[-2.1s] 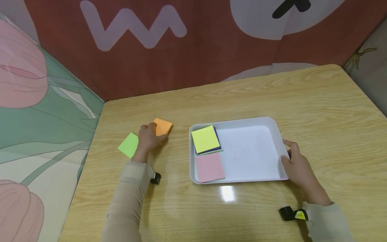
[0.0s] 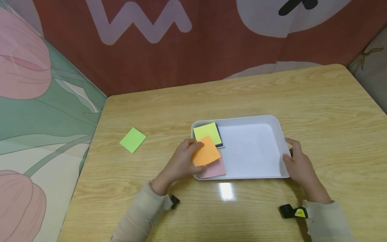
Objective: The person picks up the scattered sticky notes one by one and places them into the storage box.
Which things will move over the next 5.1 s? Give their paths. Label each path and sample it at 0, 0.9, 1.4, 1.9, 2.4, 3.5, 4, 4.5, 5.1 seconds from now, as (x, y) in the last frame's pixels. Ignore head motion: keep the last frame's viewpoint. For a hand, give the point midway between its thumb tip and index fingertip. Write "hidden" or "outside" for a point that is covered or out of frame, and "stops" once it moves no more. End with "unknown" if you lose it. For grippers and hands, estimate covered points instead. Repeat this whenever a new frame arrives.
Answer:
orange sticky note pad: (206, 152) (216, 162) stops
left hand: (205, 156) (216, 167) (216, 169) (215, 168) (214, 167) (183, 148) (160, 144) (148, 143) (142, 142)

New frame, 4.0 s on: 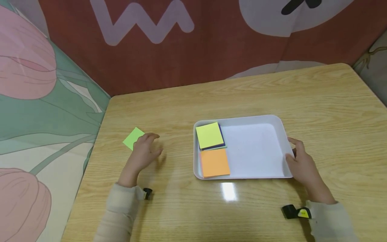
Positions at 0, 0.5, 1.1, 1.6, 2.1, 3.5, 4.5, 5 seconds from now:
green sticky note pad: (135, 139) (135, 139) (137, 138) (138, 137) (140, 137) (146, 137) (160, 139) (171, 141)
left hand: (162, 143) (150, 143) (144, 142) (144, 138) (143, 138) (147, 138) (164, 141) (175, 144)

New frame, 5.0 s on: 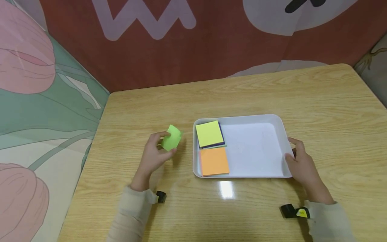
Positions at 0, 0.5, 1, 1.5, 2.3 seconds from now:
green sticky note pad: (171, 138) (181, 141) (190, 144) (199, 147) (212, 156)
left hand: (174, 142) (184, 146) (192, 149) (200, 153) (215, 161)

